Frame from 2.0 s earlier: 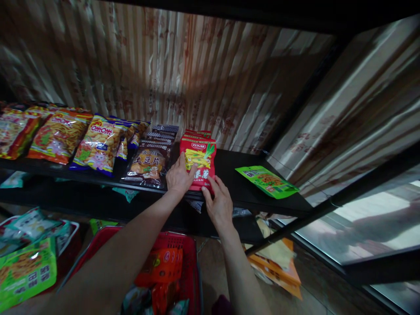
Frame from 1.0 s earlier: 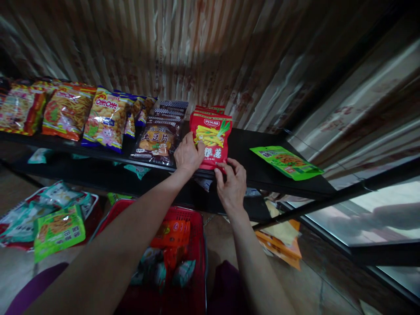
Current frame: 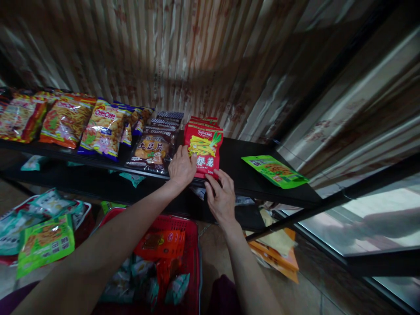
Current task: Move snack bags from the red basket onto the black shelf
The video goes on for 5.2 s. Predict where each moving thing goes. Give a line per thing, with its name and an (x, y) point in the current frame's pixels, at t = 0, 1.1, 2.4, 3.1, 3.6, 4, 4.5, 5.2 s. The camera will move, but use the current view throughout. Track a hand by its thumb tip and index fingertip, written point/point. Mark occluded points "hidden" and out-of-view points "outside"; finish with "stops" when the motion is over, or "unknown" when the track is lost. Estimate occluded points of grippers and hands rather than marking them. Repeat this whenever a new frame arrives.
left hand: (193, 156)/(186, 146) (197, 167)/(188, 150) (197, 174)/(189, 155) (193, 168)/(188, 150) (194, 167)/(189, 148) (196, 169)/(191, 150) (196, 171)/(192, 153) (197, 176)/(201, 165)

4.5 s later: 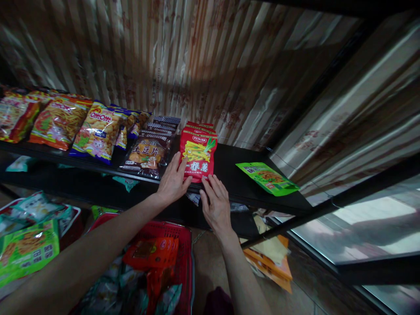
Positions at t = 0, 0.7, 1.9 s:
left hand: (190, 176)/(188, 158) (191, 182)/(196, 170) (193, 188)/(199, 175)

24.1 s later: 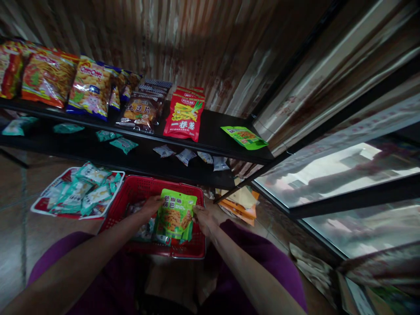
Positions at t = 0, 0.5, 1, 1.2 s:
green rice-crust snack pouch: (177, 214) (189, 199) (186, 201) (179, 198)
left hand: (167, 199)/(168, 201) (178, 183)/(178, 187) (178, 180)/(176, 187) (170, 178)/(170, 183)
right hand: (191, 205)/(192, 209) (205, 188)/(201, 193) (200, 193)/(195, 196) (194, 195)/(190, 196)

